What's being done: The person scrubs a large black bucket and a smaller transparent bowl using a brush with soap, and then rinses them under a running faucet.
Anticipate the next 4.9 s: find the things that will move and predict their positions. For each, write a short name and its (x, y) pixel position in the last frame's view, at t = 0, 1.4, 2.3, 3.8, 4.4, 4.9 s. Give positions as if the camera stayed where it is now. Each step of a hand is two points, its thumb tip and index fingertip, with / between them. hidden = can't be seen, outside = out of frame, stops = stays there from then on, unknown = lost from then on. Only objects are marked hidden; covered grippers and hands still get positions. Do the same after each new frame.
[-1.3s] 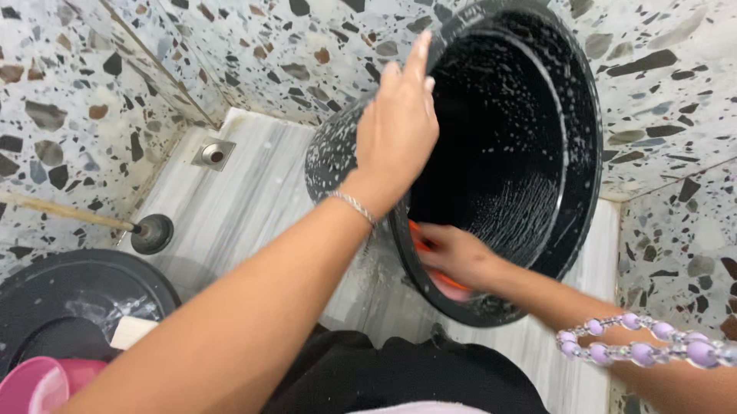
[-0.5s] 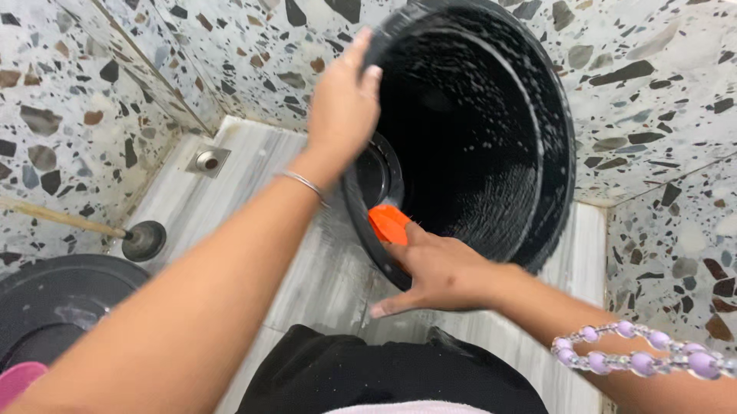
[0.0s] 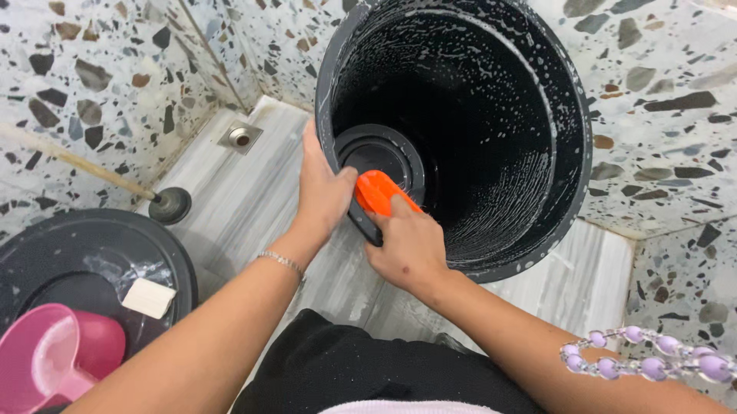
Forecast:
large black bucket: (443, 138) (460, 164) (477, 166) (457, 166) (435, 158) (420, 152)
orange scrub brush: (383, 197) (471, 199) (458, 242) (462, 185) (437, 217) (446, 194)
left hand: (348, 170)/(317, 113) (396, 91)/(427, 54) (418, 91)/(445, 40) (385, 130)/(425, 57) (358, 139)/(390, 69) (350, 144)/(381, 70)
right hand: (369, 247)/(369, 214) (472, 180)/(478, 195) (456, 260)/(471, 234) (460, 212)/(454, 193) (425, 235)/(429, 208) (437, 226)/(443, 204)

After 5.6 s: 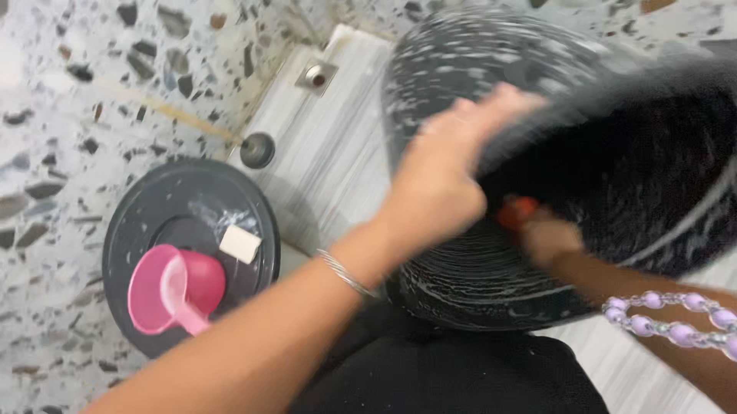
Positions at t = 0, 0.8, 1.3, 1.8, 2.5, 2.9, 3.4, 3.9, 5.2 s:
large black bucket: (547, 167) (571, 117) (493, 100) (495, 118) (545, 184) (537, 191) (572, 193) (533, 165) (509, 154)
orange scrub brush: (519, 213) (632, 155) (611, 151) (642, 222) outside outside (522, 237) (591, 184) (567, 165)
left hand: (459, 169)/(528, 94) (464, 40)/outside (372, 79)/(374, 13) (382, 102)/(385, 37) (404, 129)/(399, 83) (417, 155)/(437, 150) (428, 150)/(447, 150) (436, 129)/(457, 147) (475, 180)/(445, 197)
right hand: (510, 202)/(530, 189) (608, 181)/(635, 129) (595, 171)/(597, 170) (612, 212)/(624, 204) outside outside (512, 241)/(513, 243) (548, 174)/(560, 163) (539, 196)/(536, 175)

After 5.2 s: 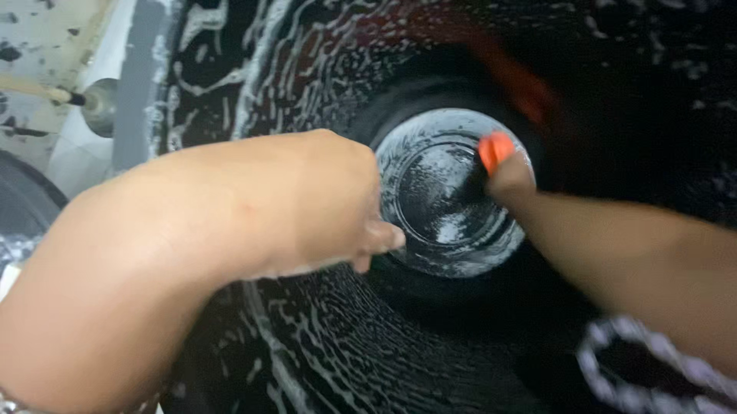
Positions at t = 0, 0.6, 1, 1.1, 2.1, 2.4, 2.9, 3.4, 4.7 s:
large black bucket: (455, 201) (477, 199) (490, 195) (486, 196) (508, 175) (505, 168) (530, 172) (520, 183) (496, 171)
orange scrub brush: (497, 155) (496, 151) (438, 234) (484, 208) (463, 232) (526, 166) (453, 119) (437, 105) (417, 216)
left hand: (399, 249)/(347, 276) (419, 247)/(366, 273) (432, 241)/(383, 271) (425, 244)/(373, 272) (454, 217)/(403, 240) (435, 215)/(385, 246) (479, 191)/(416, 250) (463, 157)/(404, 212) (439, 141)/(392, 190)
right hand: (468, 189)/(466, 166) (464, 159)/(472, 140) (440, 222)/(442, 206) (472, 200)/(475, 187) (426, 208)/(434, 190) (510, 187)/(533, 173) (447, 141)/(462, 123) (410, 153)/(418, 139) (417, 213)/(428, 193)

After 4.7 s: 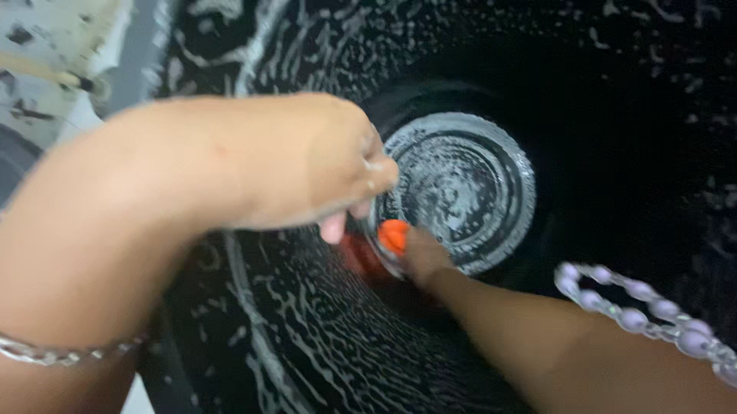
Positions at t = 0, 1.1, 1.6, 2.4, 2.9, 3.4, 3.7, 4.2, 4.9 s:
large black bucket: (455, 198) (454, 167) (451, 206) (508, 268) (526, 281) (548, 297) (564, 309) (566, 315) (358, 331)
orange scrub brush: (397, 239) (387, 213) (452, 130) (402, 262) (483, 226) (454, 315) (404, 373) outside (577, 331)
left hand: (397, 167)/(354, 215) (404, 136)/(350, 186) (406, 117)/(363, 167) (299, 166)/(285, 136) unknown
right hand: (397, 236)/(408, 216) (397, 211)/(409, 184) (450, 138)/(450, 123) (403, 268)/(408, 249) (483, 268)/(492, 206) (433, 348)/(449, 287) (389, 393)/(377, 331) outside outside/(504, 405)

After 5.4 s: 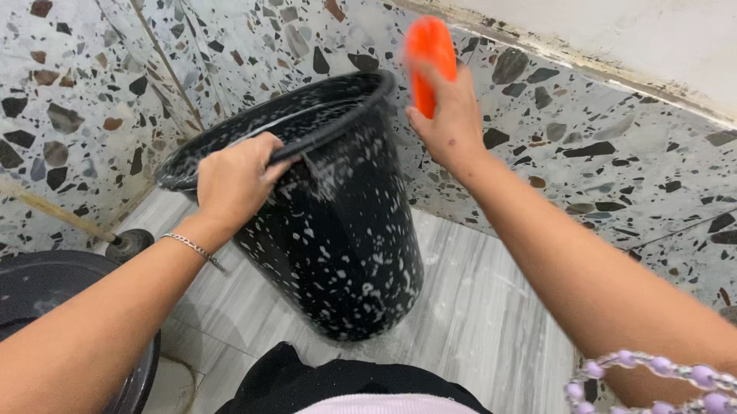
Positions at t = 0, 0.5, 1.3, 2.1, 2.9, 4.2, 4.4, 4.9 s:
large black bucket: (322, 207) (305, 193) (284, 187) (278, 182) (296, 175) (316, 156) stops
orange scrub brush: (430, 63) (376, 144) (346, 168) (328, 138) (350, 86) (432, 188) (322, 141) (350, 111)
left hand: (293, 162)/(278, 150) (296, 133)/(273, 147) (285, 128)/(271, 140) (274, 95)/(272, 132) (277, 124)/(265, 148) (283, 100)/(262, 109) (278, 95)/(254, 105) (281, 89)/(255, 94)
right hand: (407, 116)/(412, 74) (358, 126)/(367, 105) (336, 154)/(343, 140) (324, 138)/(332, 116) (330, 81)/(360, 51) (408, 152)/(417, 158) (340, 149)/(374, 129) (350, 104)/(379, 90)

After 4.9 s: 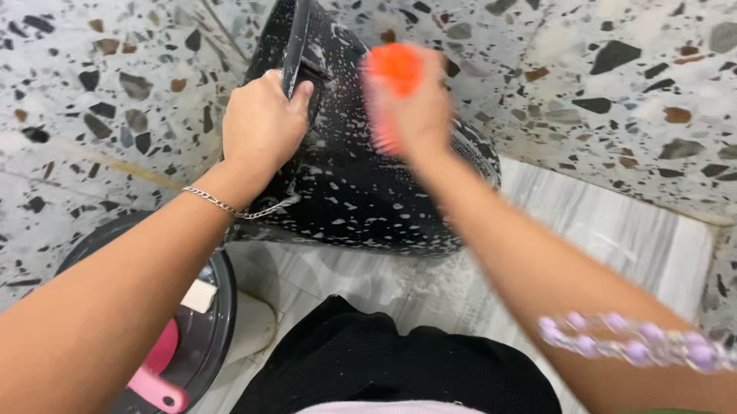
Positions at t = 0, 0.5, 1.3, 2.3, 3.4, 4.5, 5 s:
orange scrub brush: (391, 94) (429, 93) (436, 133) (392, 149) (366, 144) (438, 138) (476, 154)
left hand: (310, 85)/(287, 95) (326, 89)/(303, 98) (330, 98)/(309, 110) (352, 44)/(347, 86) (315, 50)/(318, 87) (327, 82)/(303, 89) (308, 57)/(294, 91)
right hand: (390, 86)/(422, 64) (420, 81)/(438, 74) (423, 122)/(458, 99) (398, 154)/(434, 132) (361, 111)/(388, 90) (433, 128)/(444, 116) (464, 142)/(476, 123)

